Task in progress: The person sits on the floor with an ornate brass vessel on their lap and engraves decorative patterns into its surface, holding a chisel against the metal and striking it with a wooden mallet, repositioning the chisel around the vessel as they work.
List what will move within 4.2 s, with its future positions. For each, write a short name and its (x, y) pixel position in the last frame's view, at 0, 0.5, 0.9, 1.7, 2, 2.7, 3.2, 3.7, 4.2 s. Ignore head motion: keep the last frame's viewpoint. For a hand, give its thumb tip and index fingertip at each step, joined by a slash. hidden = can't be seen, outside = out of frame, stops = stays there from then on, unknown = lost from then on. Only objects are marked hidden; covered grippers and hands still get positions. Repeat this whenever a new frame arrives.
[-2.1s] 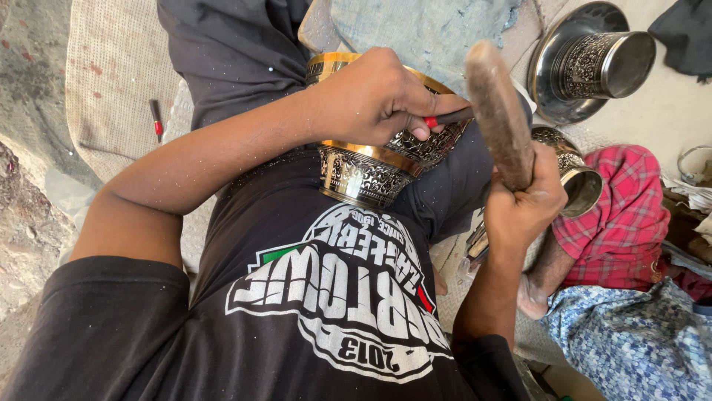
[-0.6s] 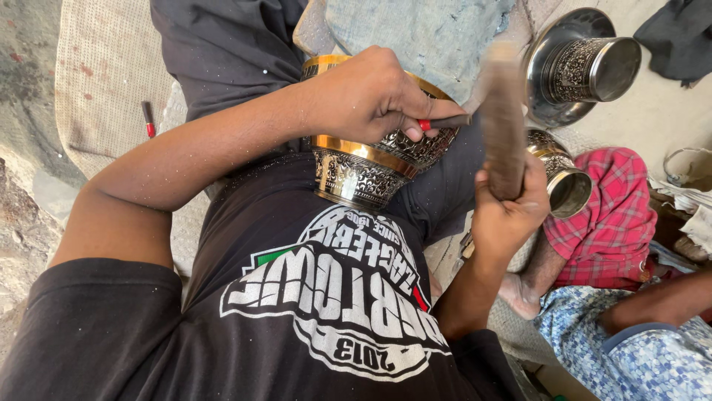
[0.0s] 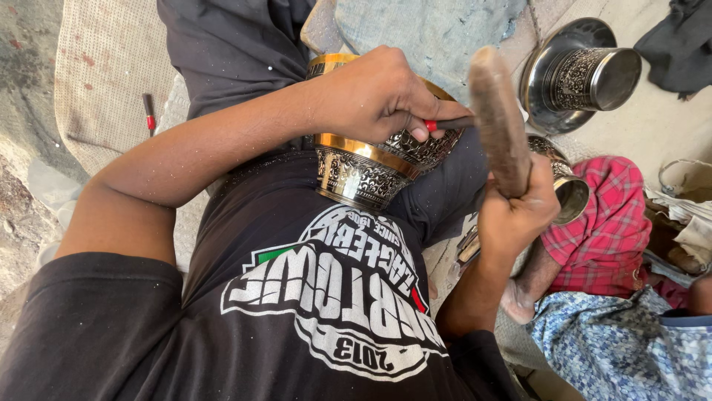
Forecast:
metal chisel with red band: (447, 124) (451, 113) (460, 105) (462, 111) (458, 112) (459, 117) (464, 116) (475, 115) (467, 123)
wooden mallet stick: (502, 130) (569, 119) (560, 101) (604, 142) (509, 127) (522, 139) (597, 155) (563, 127) (513, 141)
left hand: (422, 142)/(455, 120) (425, 132)/(473, 102) (437, 125)/(486, 90) (436, 133)/(455, 112) (433, 131)/(460, 109) (432, 132)/(451, 115) (437, 129)/(444, 117) (447, 135)/(476, 116) (439, 133)/(445, 124)
right hand: (489, 168)/(513, 158) (499, 157)/(535, 137) (518, 166)/(536, 146) (499, 160)/(531, 142) (499, 164)/(524, 148) (487, 171)/(521, 159) (495, 171)/(527, 160) (507, 170)/(551, 150) (485, 173)/(516, 166)

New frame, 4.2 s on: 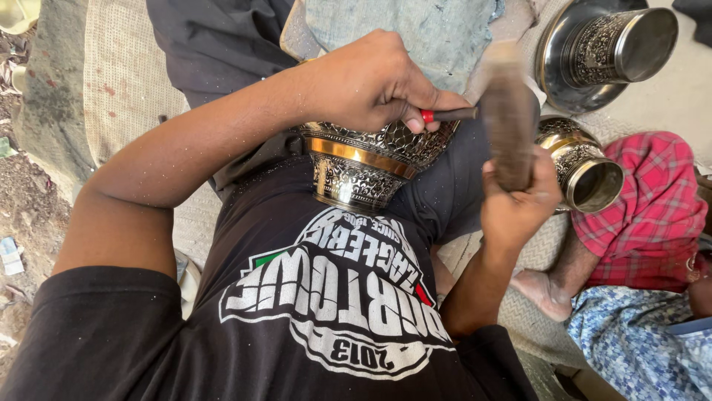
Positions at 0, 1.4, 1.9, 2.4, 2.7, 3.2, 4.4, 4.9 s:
metal chisel with red band: (446, 115) (438, 107) (437, 109) (431, 111) (439, 111) (439, 112) (453, 130) (453, 130)
wooden mallet stick: (508, 125) (511, 105) (599, 121) (482, 116) (566, 120) (496, 128) (513, 132) (580, 167)
left hand: (419, 129)/(423, 118) (407, 109)/(461, 89) (407, 107)/(439, 104) (408, 109)/(455, 97) (402, 106)/(461, 96) (397, 105)/(462, 97) (422, 146)/(432, 128) (422, 143)/(424, 128)
right hand: (483, 161)/(513, 151) (496, 144)/(532, 123) (496, 147)/(526, 135) (491, 148)/(516, 135) (494, 159)/(521, 138) (497, 161)/(519, 139) (492, 176)/(525, 155) (479, 174)/(502, 166)

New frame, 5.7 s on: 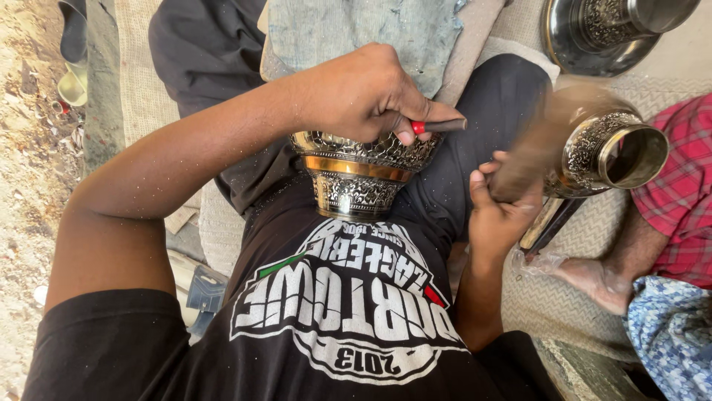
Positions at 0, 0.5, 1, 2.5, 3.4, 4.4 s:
metal chisel with red band: (436, 126) (434, 130) (435, 132) (388, 98) (388, 107) (387, 106)
wooden mallet stick: (536, 150) (533, 166) (480, 135) (543, 54) (441, 73) (539, 44)
left hand: (408, 144)/(433, 125) (408, 146)/(446, 125) (407, 148)/(427, 130) (387, 116)/(394, 64) (390, 120)/(393, 73) (382, 120)/(396, 76)
right hand: (474, 172)/(504, 154) (473, 179)/(500, 166) (466, 181)/(484, 165) (525, 119)/(562, 91) (514, 97)/(499, 70) (499, 103)/(499, 67)

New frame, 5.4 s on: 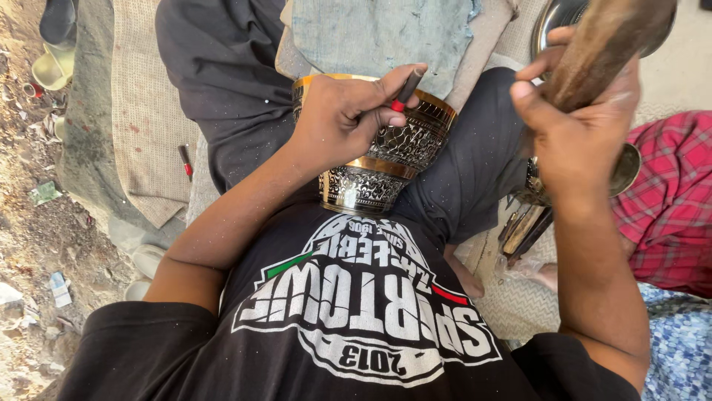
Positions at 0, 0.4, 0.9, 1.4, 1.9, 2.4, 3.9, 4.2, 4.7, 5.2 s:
metal chisel with red band: (405, 94) (412, 98) (384, 110) (382, 117) (384, 118) (385, 126) (381, 114) (384, 114) (352, 76) (425, 162)
wooden mallet stick: (592, 53) (467, 60) (486, 64) (440, 71) (485, 62) (459, 101) (581, 58) (555, 57) (515, 89) (452, 164)
left hand: (385, 107)/(418, 66) (378, 109)/(419, 77) (384, 128)/(386, 79) (386, 129)/(381, 92) (387, 131)/(383, 93) (385, 134)/(385, 100) (386, 129)/(383, 86) (389, 129)/(386, 87) (380, 111)/(366, 50) (396, 172)/(443, 160)
right hand: (522, 92)/(541, 59) (501, 95)/(521, 68) (558, 110)/(546, 80) (531, 92)/(510, 62) (537, 104)/(506, 72) (536, 112)/(507, 82) (540, 108)/(534, 55) (514, 95)/(506, 62) (539, 138)/(553, 124) (437, 203)/(461, 187)

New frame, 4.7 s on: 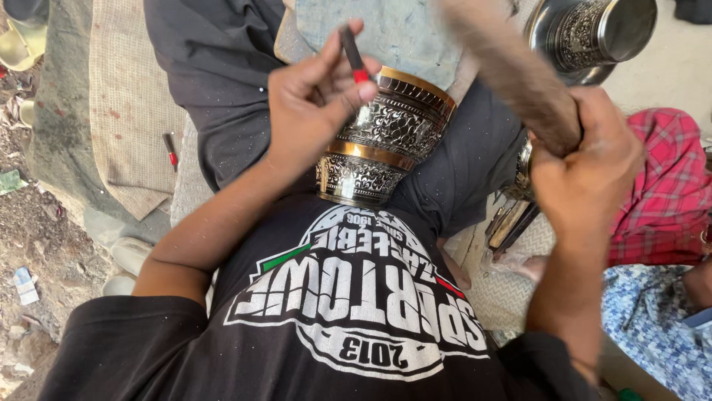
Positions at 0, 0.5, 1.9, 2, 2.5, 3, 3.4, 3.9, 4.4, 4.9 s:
metal chisel with red band: (353, 57) (425, 151) (427, 157) (428, 156) (430, 153) (433, 153) (434, 152) (428, 153) (431, 170) (425, 174)
wooden mallet stick: (517, 78) (447, 157) (548, 210) (498, 189) (530, 198) (538, 202) (550, 205) (475, 190) (464, 166) (473, 211)
left hand: (381, 95)/(368, 29) (394, 161)/(443, 149) (398, 164)/(451, 156) (399, 163)/(452, 154) (403, 163)/(456, 152) (403, 156)/(446, 150) (404, 156)/(451, 150) (404, 161)/(443, 152) (400, 168)/(415, 163) (400, 169)/(429, 174)
right hand: (540, 129)/(556, 114) (431, 196)/(456, 179) (471, 200)/(496, 191) (472, 200)/(496, 192) (467, 205)/(494, 197) (462, 208)/(490, 193) (457, 210)/(482, 198) (454, 208)/(475, 195) (451, 208)/(476, 191) (456, 204)/(482, 200)

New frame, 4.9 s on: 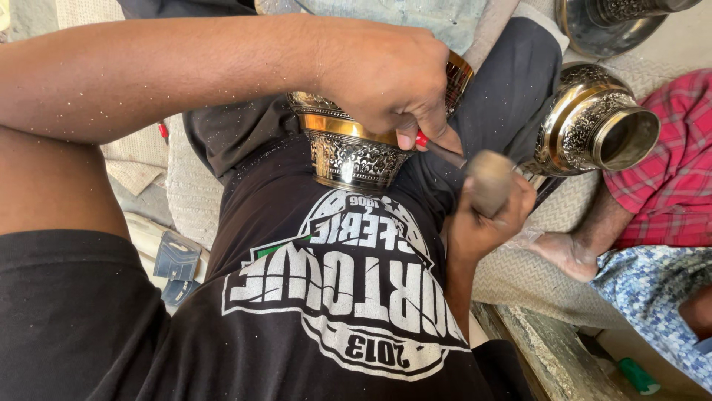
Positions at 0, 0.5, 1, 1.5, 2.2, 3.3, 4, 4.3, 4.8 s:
metal chisel with red band: (437, 149) (442, 146) (449, 142) (452, 139) (457, 137) (459, 117) (457, 124) stops
wooden mallet stick: (488, 186) (491, 180) (594, 209) (507, 160) (556, 173) (500, 125) (604, 205) (502, 166) (604, 210)
left hand: (408, 144)/(442, 149) (413, 146)/(446, 145) (418, 135)/(467, 147) (427, 131)/(472, 141) (429, 134)/(459, 138) (430, 133)/(464, 122) (425, 136)/(481, 129) stops
right hand: (469, 177)/(499, 173) (472, 171)/(506, 167) (468, 165)/(498, 164) (468, 168)/(494, 162) (470, 166)/(492, 162) (474, 169)/(500, 155) (479, 174)/(509, 169) (471, 172)/(497, 166) (477, 173)/(507, 168)

